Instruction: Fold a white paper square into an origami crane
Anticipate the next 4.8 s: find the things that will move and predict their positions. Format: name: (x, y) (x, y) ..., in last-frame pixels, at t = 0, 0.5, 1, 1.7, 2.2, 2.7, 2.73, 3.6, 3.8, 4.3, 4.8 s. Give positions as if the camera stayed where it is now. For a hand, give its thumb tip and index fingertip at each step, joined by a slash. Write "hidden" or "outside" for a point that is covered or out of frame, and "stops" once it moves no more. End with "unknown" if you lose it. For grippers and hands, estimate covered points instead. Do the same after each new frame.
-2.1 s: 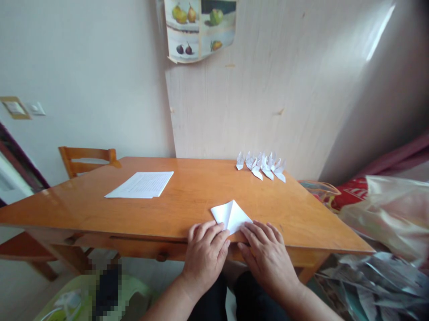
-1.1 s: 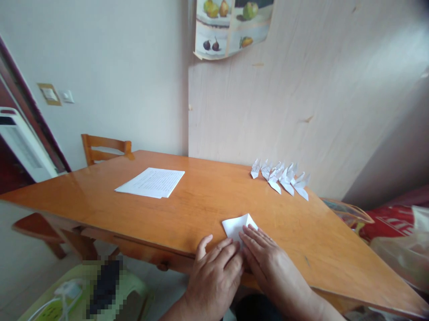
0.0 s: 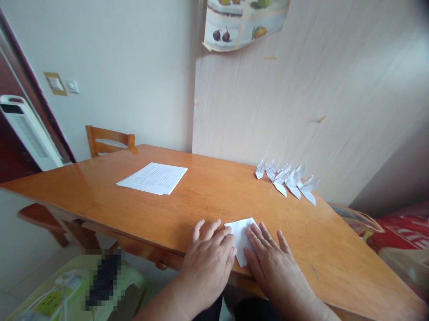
white folded paper square: (243, 238) (242, 237) (248, 241) (250, 240) (255, 250) (250, 222) (251, 223) (269, 270) (274, 262) (275, 243) (271, 245)
left hand: (235, 249)/(240, 242) (240, 252)/(238, 241) (238, 250)/(238, 243) (243, 264)/(246, 251) (247, 272)/(254, 274) (227, 212)/(225, 209) (229, 212)/(226, 209) (267, 235)/(264, 231) (270, 225)/(266, 216) (271, 255)/(275, 253) (249, 248)/(264, 253)
right hand: (249, 252)/(245, 233) (249, 253)/(246, 233) (278, 245)/(279, 225) (275, 256)/(263, 241) (280, 249)/(270, 239) (289, 246)/(281, 231) (289, 246)/(281, 231) (295, 245)/(284, 225) (295, 244)/(284, 231) (298, 239)/(285, 238) (306, 255)/(293, 245)

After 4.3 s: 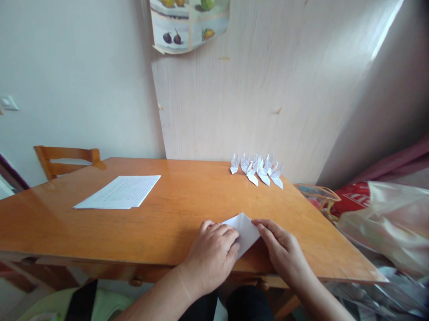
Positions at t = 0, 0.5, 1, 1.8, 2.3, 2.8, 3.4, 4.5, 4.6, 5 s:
left hand: (237, 245)/(242, 243) (218, 244)/(232, 246) (221, 248)/(232, 246) (228, 249)/(231, 245) (216, 241)/(222, 247) (217, 247)/(219, 246) (213, 247)/(219, 247) (215, 244)/(219, 252) (215, 246)/(218, 252) (214, 246)/(232, 243)
right hand: (258, 226)/(251, 226) (269, 238)/(260, 231) (266, 248)/(255, 246) (259, 249)/(248, 245) (256, 254)/(246, 251) (250, 241)/(252, 253) (246, 235)/(249, 243) (246, 236)/(253, 244) stops

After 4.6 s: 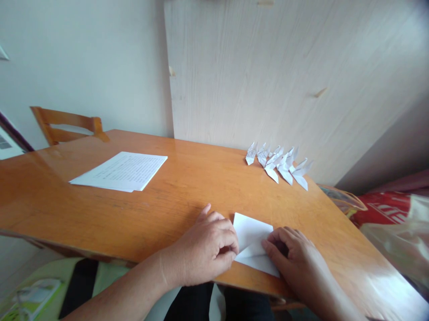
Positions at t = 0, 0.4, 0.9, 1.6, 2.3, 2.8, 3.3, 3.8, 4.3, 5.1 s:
left hand: (232, 253)/(235, 261) (230, 253)/(254, 254) (225, 257)/(248, 264) (225, 257)/(245, 267) (224, 257)/(246, 266) (237, 255)/(241, 262) (243, 253)/(243, 258) (243, 258)/(270, 239) (242, 258)/(266, 247) (244, 260)/(267, 248)
right hand: (265, 243)/(272, 253) (264, 242)/(272, 252) (265, 242)/(273, 253) (265, 243)/(270, 245) (266, 245)/(267, 250) (266, 244)/(266, 248) (266, 242)/(265, 247) (265, 241)/(265, 245) (271, 247)/(279, 255) (271, 271)/(264, 257)

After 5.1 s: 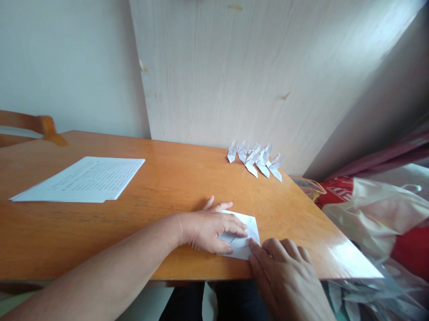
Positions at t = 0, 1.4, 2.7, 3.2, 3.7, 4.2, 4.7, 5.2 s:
left hand: (231, 255)/(251, 239) (230, 245)/(249, 240) (231, 246)/(249, 241) (234, 255)/(250, 242) stops
right hand: (255, 260)/(249, 248) (244, 265)/(237, 260) (224, 278)/(214, 265) (266, 260)/(254, 245) (263, 254)/(253, 247) (270, 255)/(260, 249) (259, 248)/(242, 241) (267, 252)/(250, 243)

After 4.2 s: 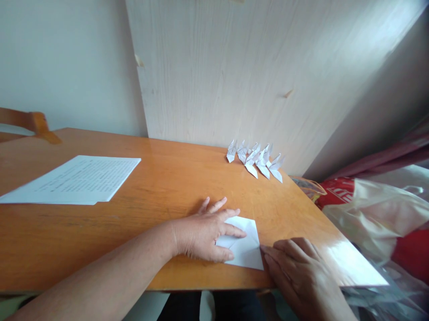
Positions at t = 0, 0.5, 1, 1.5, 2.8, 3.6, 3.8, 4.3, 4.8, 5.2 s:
right hand: (271, 261)/(260, 255) (259, 254)/(242, 247) (267, 259)/(250, 248) (267, 256)/(257, 254) (248, 248)/(253, 260) (229, 257)/(230, 263) (226, 260)/(229, 268) (263, 261)/(258, 257) (248, 251)/(246, 241) (254, 232)/(244, 224)

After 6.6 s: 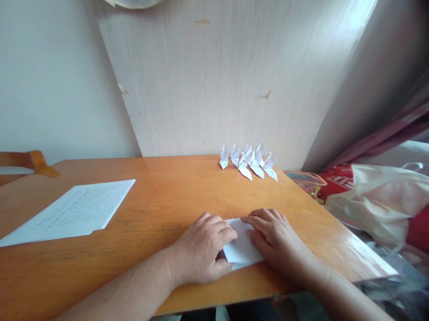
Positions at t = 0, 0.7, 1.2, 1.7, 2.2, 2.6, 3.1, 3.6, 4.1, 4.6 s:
left hand: (230, 262)/(235, 245) (239, 250)/(231, 253) (233, 242)/(239, 240) (233, 242)/(233, 244) (232, 240)/(231, 246) (232, 239)/(227, 245) (232, 240)/(230, 237) (231, 242)/(231, 232) (230, 240)/(234, 232) (231, 239)/(235, 235)
right hand: (254, 231)/(242, 224) (271, 260)/(265, 264) (272, 259)/(267, 262) (268, 258)/(270, 264) (265, 253)/(270, 265) (265, 251)/(270, 265) (265, 254)/(269, 261) stops

